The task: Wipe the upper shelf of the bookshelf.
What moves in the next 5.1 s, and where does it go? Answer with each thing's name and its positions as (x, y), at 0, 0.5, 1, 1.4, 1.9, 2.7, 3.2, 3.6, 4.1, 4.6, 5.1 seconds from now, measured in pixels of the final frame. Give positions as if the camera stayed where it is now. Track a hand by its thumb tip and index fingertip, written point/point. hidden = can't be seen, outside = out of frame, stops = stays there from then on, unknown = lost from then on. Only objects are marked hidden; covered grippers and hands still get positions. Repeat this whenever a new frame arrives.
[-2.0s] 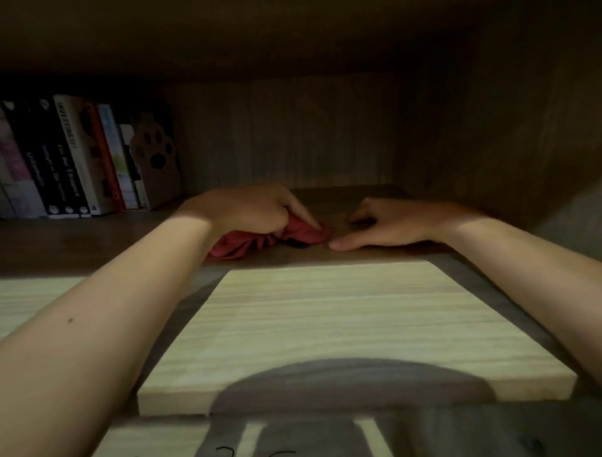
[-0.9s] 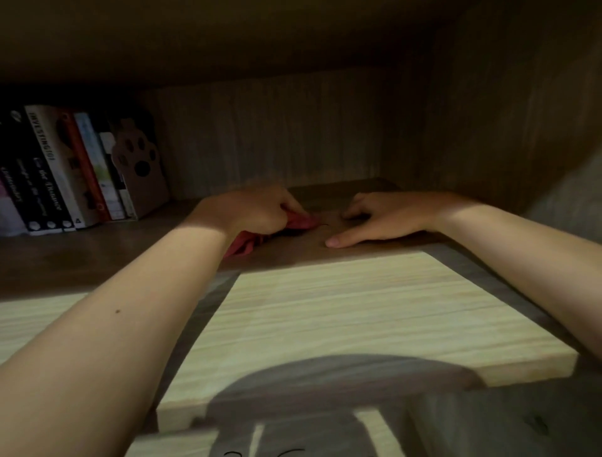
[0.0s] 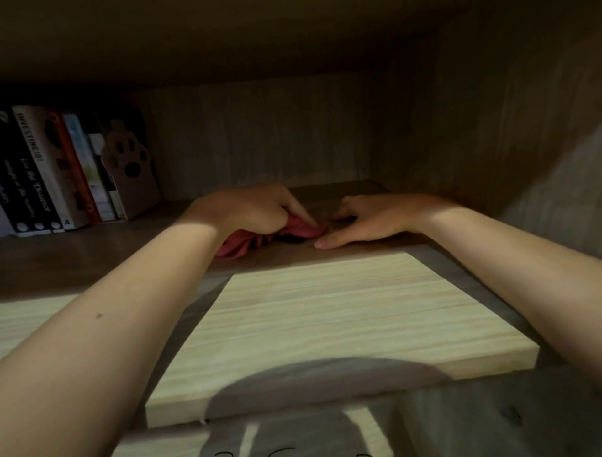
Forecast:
pink cleaning cloth: (269, 236) (271, 231) (279, 237) (257, 242) (242, 238) (270, 235) (224, 263) (192, 245) (260, 254) (292, 261) (353, 233)
left hand: (291, 222)/(328, 227) (298, 217)/(320, 218) (295, 222)/(339, 226) (261, 231)/(317, 233) (270, 226)/(300, 227) (305, 221)/(318, 223) (243, 249)/(291, 238) (195, 217)/(225, 200) (301, 210)/(272, 212) (213, 229)/(230, 225) (269, 236)/(264, 224)
right hand: (308, 242)/(324, 227) (310, 242)/(323, 224) (310, 242)/(324, 228) (314, 244)/(324, 225) (310, 242)/(325, 221) (311, 244)/(328, 222) (317, 242)/(328, 220) (302, 236)/(317, 212) (320, 212)/(298, 216) (282, 237)/(270, 237) (295, 207)/(294, 212)

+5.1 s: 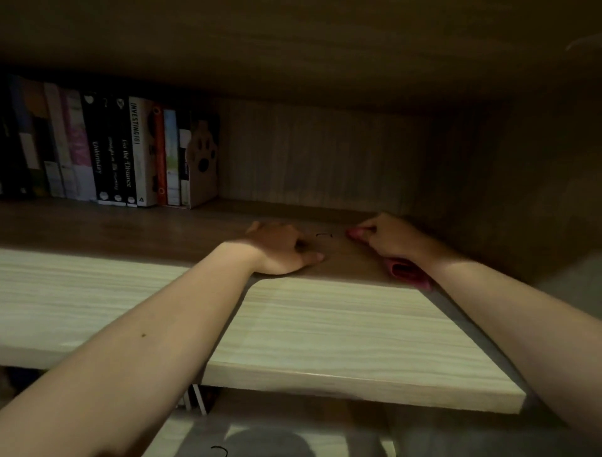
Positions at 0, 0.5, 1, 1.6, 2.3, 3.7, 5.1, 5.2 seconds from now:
pink cleaning cloth: (397, 264) (388, 250) (379, 249) (376, 251) (372, 248) (360, 253) (335, 250) (332, 251)
left hand: (326, 250)/(318, 238) (321, 245)/(306, 242) (320, 246)/(308, 243) (320, 245)/(312, 242) (313, 242)/(299, 243) (256, 231)/(253, 232) (262, 237)/(259, 228) (263, 241)/(255, 229)
right hand: (348, 228)/(344, 233) (341, 230)/(332, 229) (339, 225)/(322, 228) (330, 228)/(313, 230) (325, 228)/(306, 228) (309, 236)/(292, 235) (290, 227)/(273, 230) (295, 227)/(278, 233)

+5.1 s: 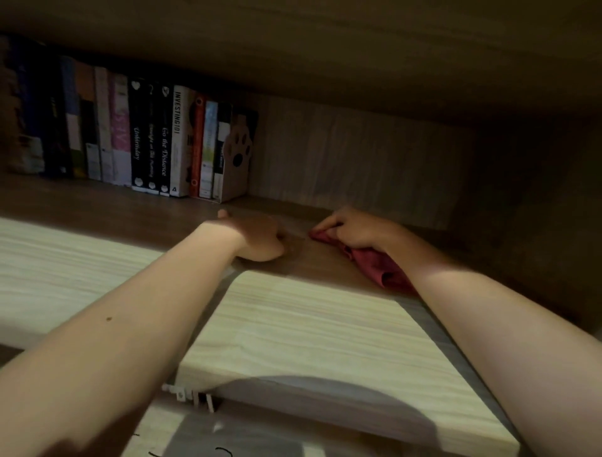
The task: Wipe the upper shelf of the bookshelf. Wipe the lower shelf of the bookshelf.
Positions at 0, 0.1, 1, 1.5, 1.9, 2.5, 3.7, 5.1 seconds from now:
pink cleaning cloth: (371, 261) (367, 262) (364, 266) (417, 295) (374, 273) outside outside outside
left hand: (297, 240)/(292, 230) (298, 244)/(288, 231) (294, 246)/(277, 239) (281, 241)/(276, 229) (274, 242)/(278, 234) (217, 285)/(238, 270) outside/(252, 404) outside
right hand: (325, 232)/(306, 233) (329, 232)/(311, 237) (314, 236)/(292, 235) (357, 248)/(328, 250) (335, 238)/(309, 240) (310, 352)/(226, 368) outside outside

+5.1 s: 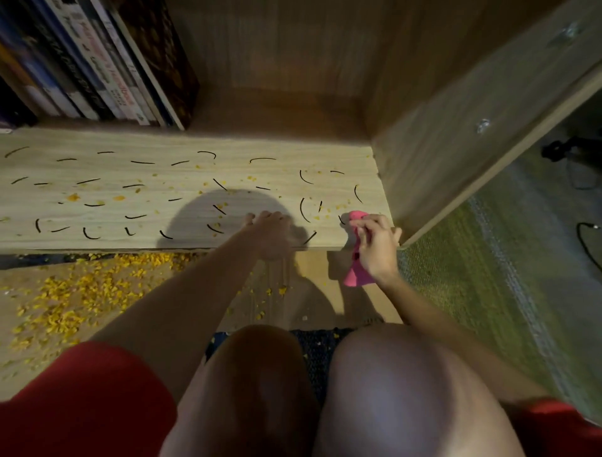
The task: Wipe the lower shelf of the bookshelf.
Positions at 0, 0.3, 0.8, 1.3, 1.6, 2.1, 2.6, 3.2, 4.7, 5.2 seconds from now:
pink cleaning cloth: (357, 249) (349, 242) (376, 223) (341, 223) (325, 226) (300, 237) (290, 258) (308, 244) (341, 188) (354, 178)
left hand: (287, 238)/(287, 221) (292, 240)/(289, 223) (299, 221)/(302, 212) (283, 206)/(291, 201) (287, 229)/(286, 209) (270, 227)/(278, 207) (250, 236)/(263, 223) (253, 251)/(269, 231) (290, 188)/(285, 192) (289, 185)/(282, 183)
right hand: (362, 228)/(349, 225) (340, 247)/(348, 220) (379, 219)/(386, 189) (349, 216)/(344, 190) (332, 226)/(318, 206) (312, 246)/(289, 232) (302, 262)/(280, 248) (318, 257)/(301, 238) (348, 175)/(342, 155) (362, 164)/(355, 151)

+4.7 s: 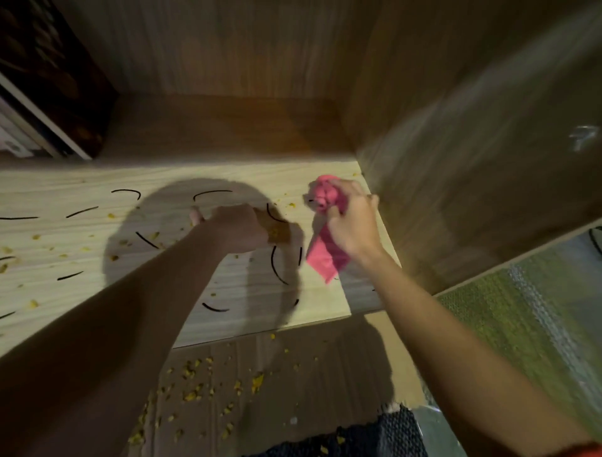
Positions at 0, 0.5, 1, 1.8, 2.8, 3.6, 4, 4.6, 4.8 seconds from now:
pink cleaning cloth: (325, 224) (341, 206) (329, 200) (330, 189) (275, 261) (230, 326) (223, 352) (213, 382) (210, 372)
left hand: (255, 232)/(248, 235) (253, 226)/(243, 221) (256, 221)/(245, 219) (243, 224)/(240, 215) (220, 253)/(233, 245) (157, 321)/(183, 301) (158, 337)/(183, 319) (132, 381)/(152, 332) (134, 383)/(151, 332)
right hand: (335, 206)/(323, 179) (350, 187)/(339, 170) (329, 180)/(328, 173) (335, 167)/(329, 150) (270, 254)/(242, 239) (237, 335)/(209, 310) (230, 354)/(205, 324) (225, 394)/(199, 364) (213, 397)/(199, 353)

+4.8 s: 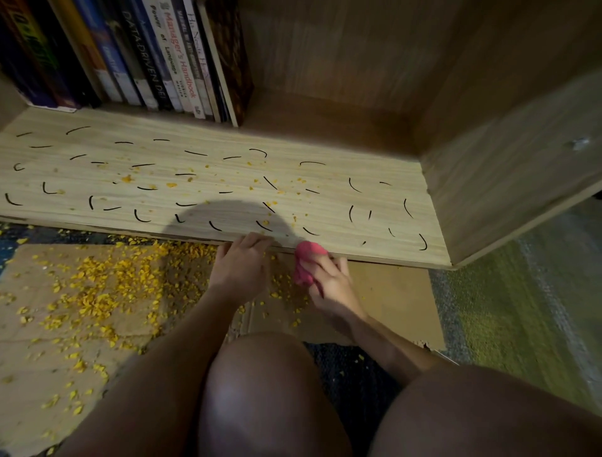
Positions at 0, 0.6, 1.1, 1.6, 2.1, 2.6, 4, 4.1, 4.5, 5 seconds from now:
pink cleaning cloth: (307, 265) (296, 244) (272, 248) (278, 271) (286, 246) (320, 220) (283, 250) (281, 261) (286, 256) (288, 244)
left hand: (266, 255)/(275, 232) (253, 254)/(260, 227) (227, 268)/(234, 226) (230, 267)/(235, 226) (235, 260)/(239, 226) (265, 220)/(263, 206) (236, 253)/(234, 229) (236, 256)/(235, 228) (228, 264)/(233, 226) (224, 266)/(231, 226)
right hand: (310, 276)/(298, 256) (298, 239)/(284, 227) (275, 256)/(261, 245) (275, 271)/(263, 263) (286, 255)/(278, 245) (321, 196)/(312, 181) (286, 252)/(272, 241) (281, 253)/(267, 241) (282, 254)/(271, 241) (291, 248)/(277, 237)

